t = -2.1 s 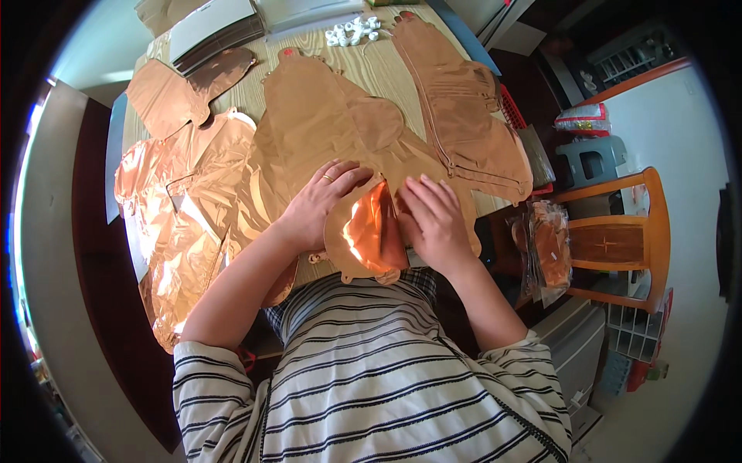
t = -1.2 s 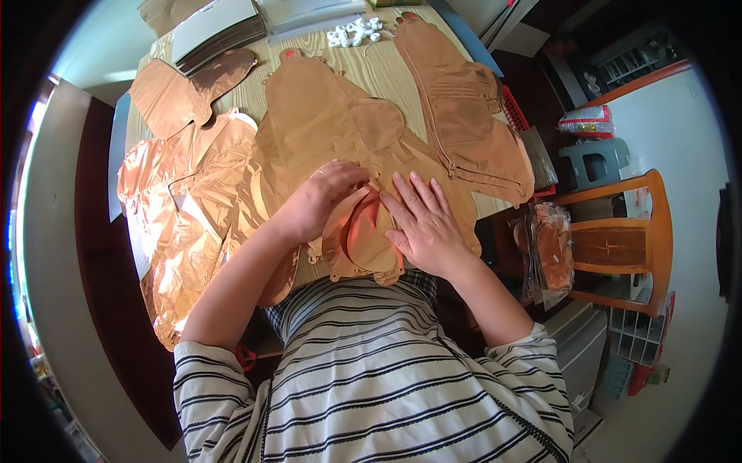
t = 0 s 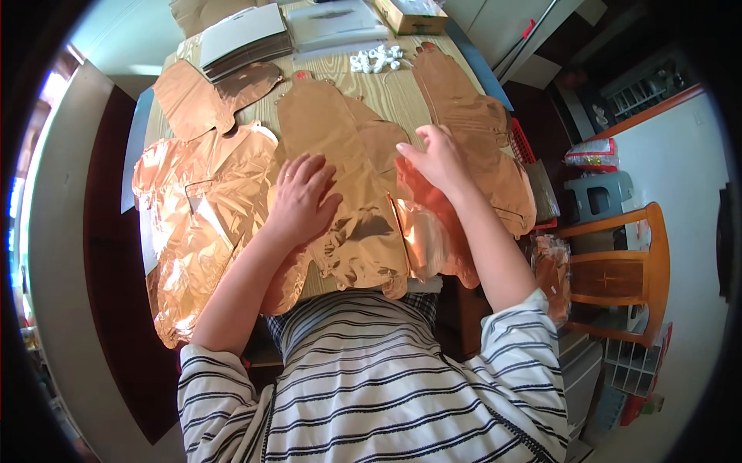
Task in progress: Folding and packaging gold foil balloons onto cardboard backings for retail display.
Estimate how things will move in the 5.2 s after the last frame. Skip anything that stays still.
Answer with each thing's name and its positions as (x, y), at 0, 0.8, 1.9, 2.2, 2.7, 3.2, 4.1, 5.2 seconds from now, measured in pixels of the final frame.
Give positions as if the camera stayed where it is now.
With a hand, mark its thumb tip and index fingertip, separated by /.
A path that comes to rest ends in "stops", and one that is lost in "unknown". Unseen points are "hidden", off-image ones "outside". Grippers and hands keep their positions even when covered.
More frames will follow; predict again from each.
gold foil balloon: (351, 183) (344, 179) (349, 186) (358, 185) (366, 190) (364, 189) (363, 189) (350, 185)
left hand: (334, 194)/(331, 166) (342, 198)/(339, 168) (359, 191)/(359, 159) (361, 194)/(363, 164) (361, 195)/(362, 166) (366, 203)/(363, 165) (371, 225)/(361, 163) (350, 209)/(355, 163)
right hand: (403, 147)/(420, 136) (378, 148)/(372, 127) (375, 175)/(369, 142) (419, 197)/(431, 194) (422, 290)/(425, 291) (382, 287)/(385, 280) (454, 248)/(468, 246) (370, 204)/(377, 162)

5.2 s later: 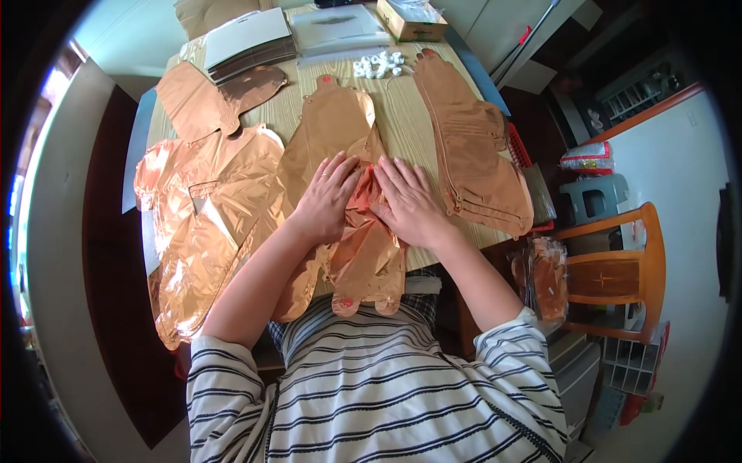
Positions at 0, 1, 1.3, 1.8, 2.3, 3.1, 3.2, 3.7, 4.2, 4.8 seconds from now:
gold foil balloon: (354, 188) (352, 191) (353, 188) (350, 189) (350, 187) (337, 205) (342, 206) (346, 201) (350, 188) (343, 180)
left hand: (353, 210)/(359, 165) (379, 154)/(379, 132) (381, 147)/(379, 127) (393, 179)/(384, 124) (364, 100)/(342, 76) (305, 322)/(304, 304) (329, 316)/(331, 300) (322, 249)/(318, 208) (336, 226)/(323, 186) (303, 155)/(292, 129)
right hand: (373, 206)/(380, 165) (372, 213)/(382, 166) (373, 253)/(382, 202) (375, 262)/(382, 213) (378, 263)/(383, 213) (382, 231)/(380, 187) (383, 232)/(380, 188) (385, 223)/(377, 190) (357, 243)/(353, 220) (340, 241)/(332, 215)

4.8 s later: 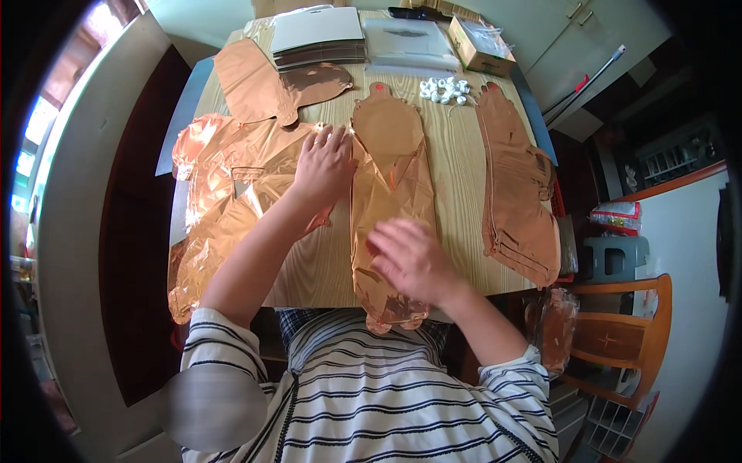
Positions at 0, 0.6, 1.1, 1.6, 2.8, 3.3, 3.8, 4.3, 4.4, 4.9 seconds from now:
left hand: (355, 163)/(350, 135) (369, 164)/(351, 130) (371, 166)/(351, 130) (382, 176)/(366, 139) (380, 171)/(364, 131) (374, 185)/(357, 146) (370, 185)/(356, 148) (361, 168)/(356, 145) (360, 164)/(354, 142) (362, 164)/(353, 139)
right hand: (377, 258)/(375, 232) (400, 124)/(402, 125) (404, 126)/(399, 116) (422, 145)/(418, 137) (409, 150)/(409, 130) (408, 151)/(408, 130) (381, 188)/(384, 181) (371, 238)/(366, 217) (369, 239)/(365, 218) (353, 249)/(351, 219)

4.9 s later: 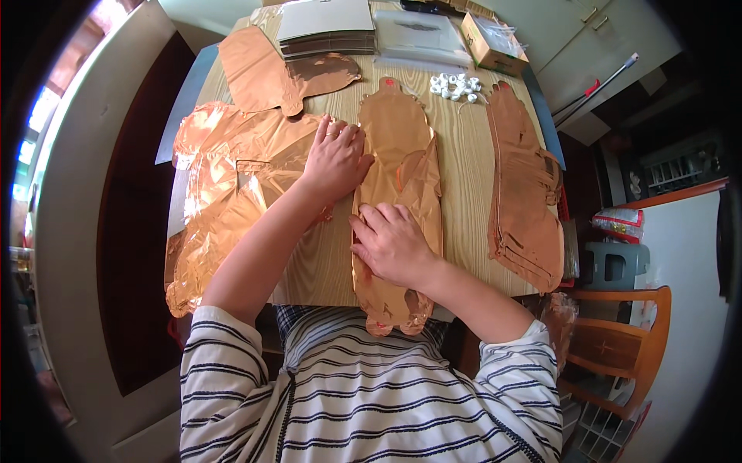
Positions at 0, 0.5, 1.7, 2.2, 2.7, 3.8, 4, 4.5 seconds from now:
left hand: (369, 158)/(360, 132) (369, 160)/(360, 135) (373, 186)/(359, 145) (374, 194)/(369, 165) (382, 204)/(366, 161) (391, 213)/(365, 161) stops
right hand: (356, 246)/(355, 216) (355, 259)/(354, 224) (358, 301)/(352, 259) (401, 249)/(399, 215) (405, 196)/(415, 156) (420, 194)/(429, 153) stops

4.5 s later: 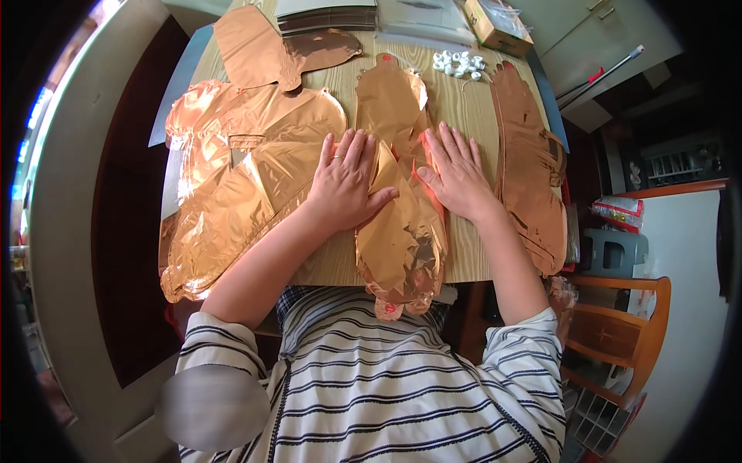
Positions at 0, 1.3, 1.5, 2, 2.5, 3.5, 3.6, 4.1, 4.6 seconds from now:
left hand: (393, 192)/(369, 137) (392, 190)/(369, 137) (394, 190)/(370, 138) (394, 192)/(370, 137) (394, 191)/(374, 135) (430, 148)/(424, 119) (431, 147)/(422, 116) (424, 100)/(409, 60) (433, 163)/(435, 153)
right hand: (419, 169)/(432, 129) (409, 190)/(419, 149) unknown

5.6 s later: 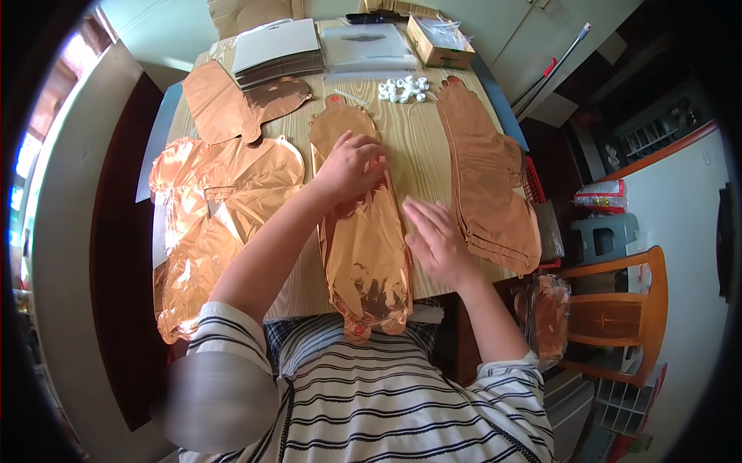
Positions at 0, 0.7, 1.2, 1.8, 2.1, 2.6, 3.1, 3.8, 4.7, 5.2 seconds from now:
gold foil balloon: (362, 212) (361, 210) (361, 207) (357, 197) stops
white cardboard backing card: (275, 42) (275, 42) (275, 42) (275, 43) (282, 47) (278, 43) (278, 43) (329, 51) (344, 95) (434, 124)
left hand: (381, 167)/(380, 151) (358, 227)/(333, 179) (364, 227)/(339, 179) (262, 67)/(249, 49) (272, 83)/(264, 61) (263, 72)/(259, 71) (265, 67)/(262, 67) (282, 73)/(280, 65) (248, 103)/(261, 104) (230, 55)/(222, 62)
right hand: (404, 242)/(408, 201) (385, 237)/(393, 194) (390, 237)/(395, 193) (392, 229)/(396, 189) (395, 227)/(397, 194) (395, 211)/(395, 182) (392, 197)/(391, 173) (378, 70)/(367, 86) (420, 137)/(417, 141) (482, 172)/(482, 162)

